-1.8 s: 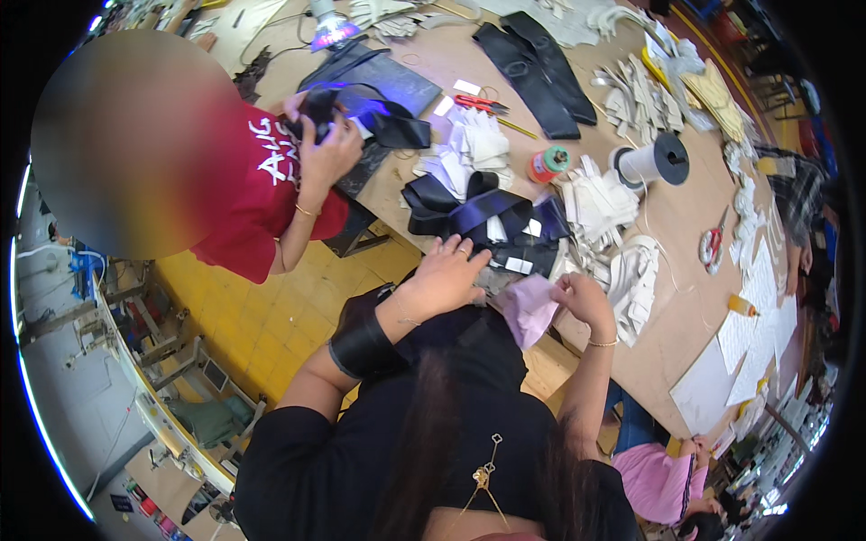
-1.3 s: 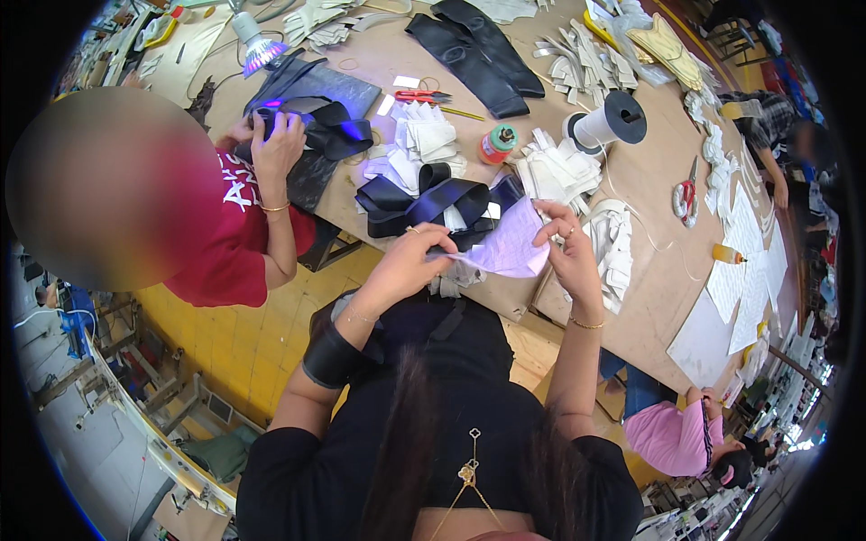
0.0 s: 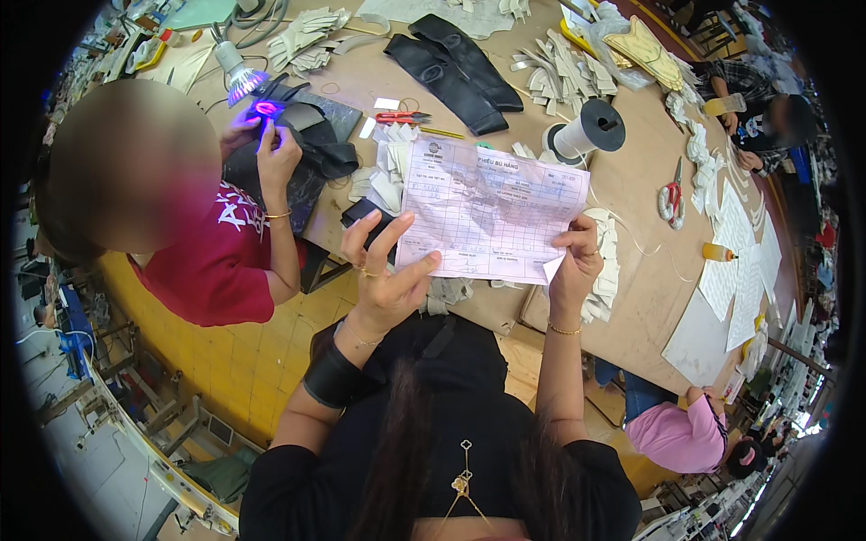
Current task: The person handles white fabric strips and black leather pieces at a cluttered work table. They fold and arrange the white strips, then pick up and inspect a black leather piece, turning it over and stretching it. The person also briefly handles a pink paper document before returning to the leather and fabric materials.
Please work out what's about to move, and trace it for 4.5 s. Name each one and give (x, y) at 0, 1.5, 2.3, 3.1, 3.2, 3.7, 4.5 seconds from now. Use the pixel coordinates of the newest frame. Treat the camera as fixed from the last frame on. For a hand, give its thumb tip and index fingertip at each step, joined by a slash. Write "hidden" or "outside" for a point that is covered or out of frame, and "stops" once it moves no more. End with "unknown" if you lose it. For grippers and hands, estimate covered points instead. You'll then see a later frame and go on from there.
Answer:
pink paper form: (490, 212) (489, 242) (503, 262) (499, 241) (495, 243) (482, 248) (478, 240)
wide black leather piece: (336, 376) (342, 379) (338, 361) (355, 372) (352, 376) (356, 373) (362, 351)
left hand: (426, 262)/(437, 260) (441, 284)/(449, 279) (455, 287)/(456, 275) (480, 278)/(462, 273) (476, 274)/(461, 245) (462, 251)/(463, 232) (477, 236)/(477, 220)
right hand: (553, 238)/(553, 243) (544, 239)/(541, 242) (547, 220)/(548, 212) (528, 229)/(536, 204) (525, 238)/(533, 204) (489, 256)/(485, 234) (498, 251)/(497, 219)

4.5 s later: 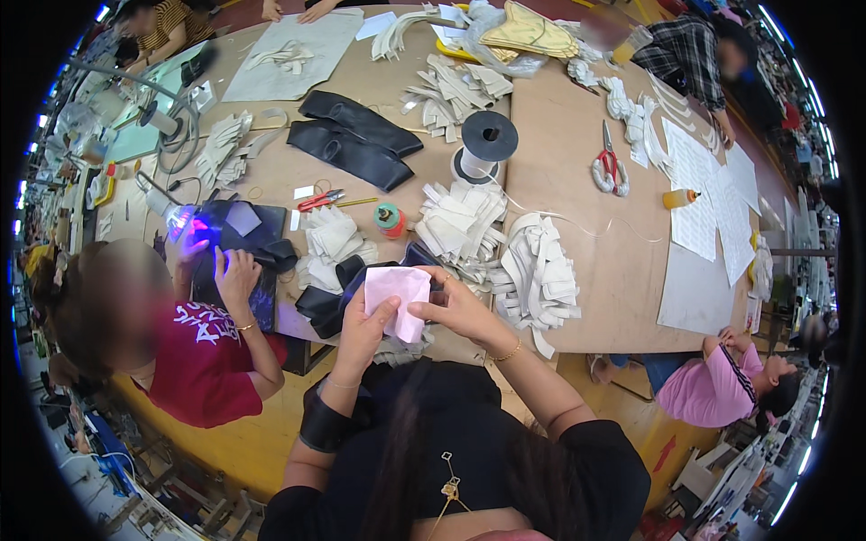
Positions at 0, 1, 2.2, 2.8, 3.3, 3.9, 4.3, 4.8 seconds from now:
pink paper form: (398, 299) (429, 270) (437, 267) (499, 128) (512, 116) (501, 119) (494, 121) (484, 124)
wide black leather piece: (326, 422) (329, 393) (332, 391) (328, 399) (314, 407) (312, 400) (308, 401) (303, 401)
left hand: (394, 297)/(393, 280) (414, 269)/(413, 261) (419, 283)/(414, 253) (402, 275)/(395, 248) (392, 280)/(389, 257) (387, 280)/(383, 261) (380, 280)/(376, 261) (376, 288)/(373, 266)
right hand: (415, 304)/(413, 272) (439, 273)/(433, 254) (443, 269)/(440, 259) (521, 119)/(513, 114) (532, 112)/(521, 111) (496, 124)/(494, 127) (488, 132)/(479, 128) (489, 131)/(477, 105)

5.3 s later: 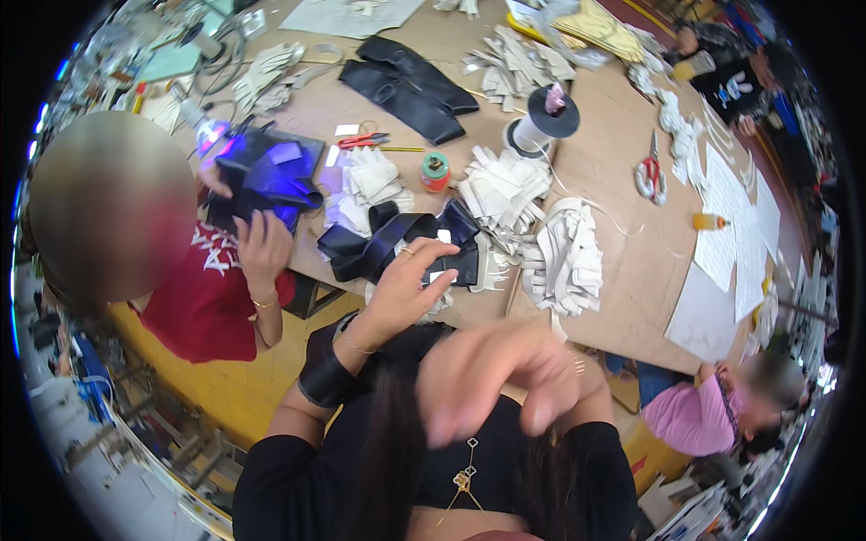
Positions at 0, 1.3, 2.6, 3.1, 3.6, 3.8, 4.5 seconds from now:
wide black leather piece: (327, 375) (330, 385) (323, 373) (321, 369) (321, 351) stops
left hand: (453, 274)/(453, 251) (421, 293)/(419, 275) (420, 279)/(415, 267) (421, 282)/(421, 265) stops
right hand: (535, 407)/(471, 411) (218, 480)/(242, 536) (206, 439)/(246, 475) (217, 445)/(252, 455) (221, 448)/(250, 451) (218, 434)/(248, 441) (316, 228)/(320, 219)

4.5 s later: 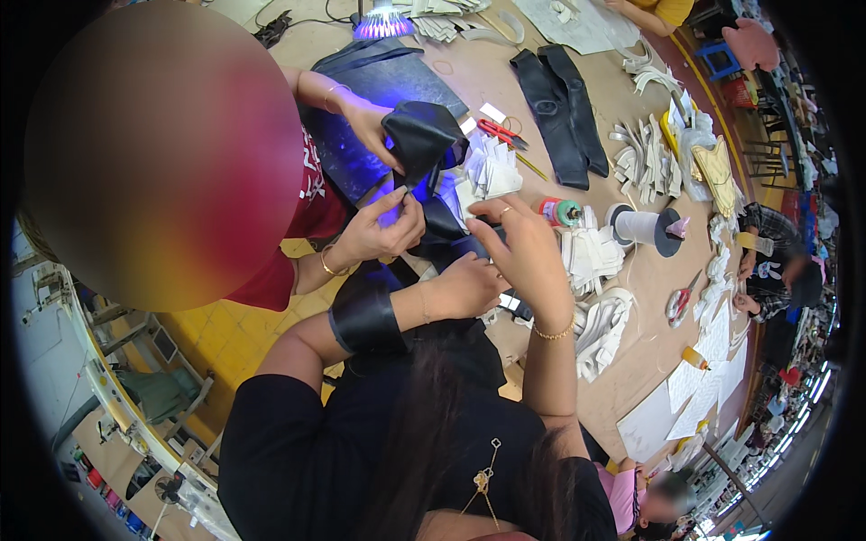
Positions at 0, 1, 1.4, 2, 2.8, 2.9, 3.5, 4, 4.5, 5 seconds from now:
wide black leather piece: (364, 314) (352, 322) (353, 324) (354, 322) (400, 288) (404, 285) (422, 264) (427, 277) (493, 297) (498, 300)
narrow black leather strap: (434, 179) (451, 160) (488, 125) (679, 190) (669, 161) (568, 178) (479, 264) (485, 273) (555, 285) (540, 301)
left hand: (497, 294)/(506, 282) (476, 300)/(489, 274) (472, 304)/(489, 277) (481, 301)/(500, 274) (530, 301)/(547, 284) (534, 299)/(549, 281) (563, 241)/(571, 223) (558, 257)/(564, 242) (463, 288)/(492, 274) (490, 336)/(495, 315)
right hand: (478, 219)/(483, 212) (410, 190)/(413, 180) (504, 124)/(509, 115) (827, 272)/(827, 251) (688, 192)/(678, 155) (622, 223)/(610, 178) (478, 293)/(497, 271) (473, 292)/(481, 292) (531, 283)/(529, 282) (518, 311)/(506, 319)

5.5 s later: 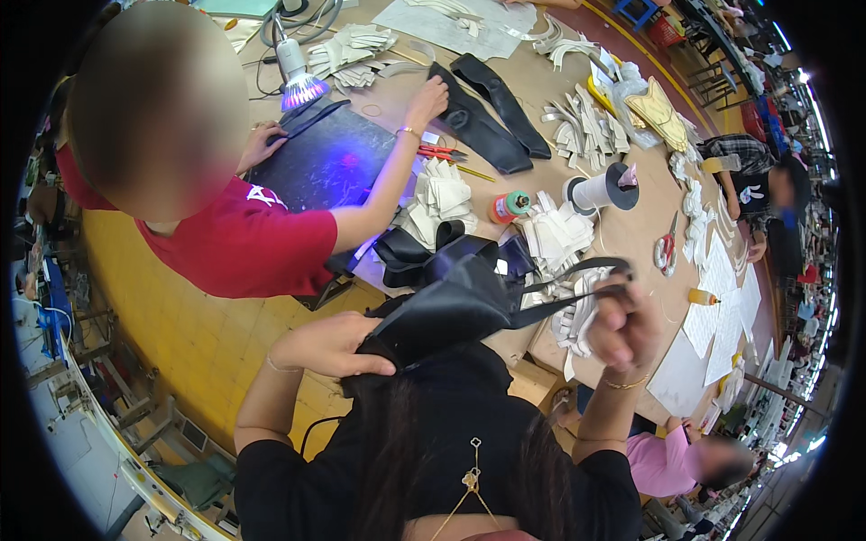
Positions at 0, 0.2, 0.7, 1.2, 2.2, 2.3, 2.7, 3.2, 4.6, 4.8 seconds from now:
wide black leather piece: (444, 314) (446, 318) (438, 402) (265, 400) (437, 89) (425, 105) (418, 113) stops
narrow black leather strap: (595, 277) (678, 260) (727, 362) (751, 370) (714, 314) (714, 307) (687, 269) (465, 307) (482, 346) (471, 320)
left hand: (392, 372)/(392, 350) (339, 387)/(344, 375) (236, 411)/(251, 415) (255, 449)/(283, 443) (451, 85)/(445, 79) (432, 115)/(417, 111) (468, 192)/(452, 169) (459, 227)/(504, 224) (464, 280)/(515, 281) (464, 271)/(497, 252)
right hand: (638, 282)/(614, 291) (731, 289)/(727, 301) (769, 370)/(773, 367) (766, 416)/(760, 412) (758, 365)/(740, 365) (754, 357)/(737, 357) (699, 309)/(686, 265) (477, 354)/(472, 357) (476, 326)/(473, 296) (488, 318)/(498, 303)

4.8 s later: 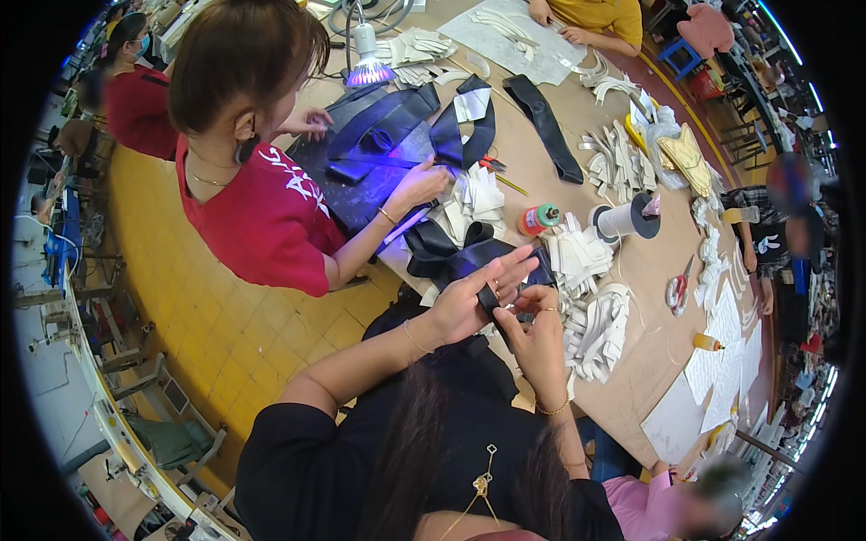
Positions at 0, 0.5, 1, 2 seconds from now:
narrow black leather strap: (492, 308) (479, 321) (344, 348) (176, 377)
left hand: (495, 258)/(526, 250) (486, 283)/(507, 265) (288, 316)/(299, 302) (144, 384)/(141, 374)
right hand: (509, 309)/(520, 297) (482, 337)/(479, 337) (410, 373)/(411, 375) (215, 341)/(218, 332)

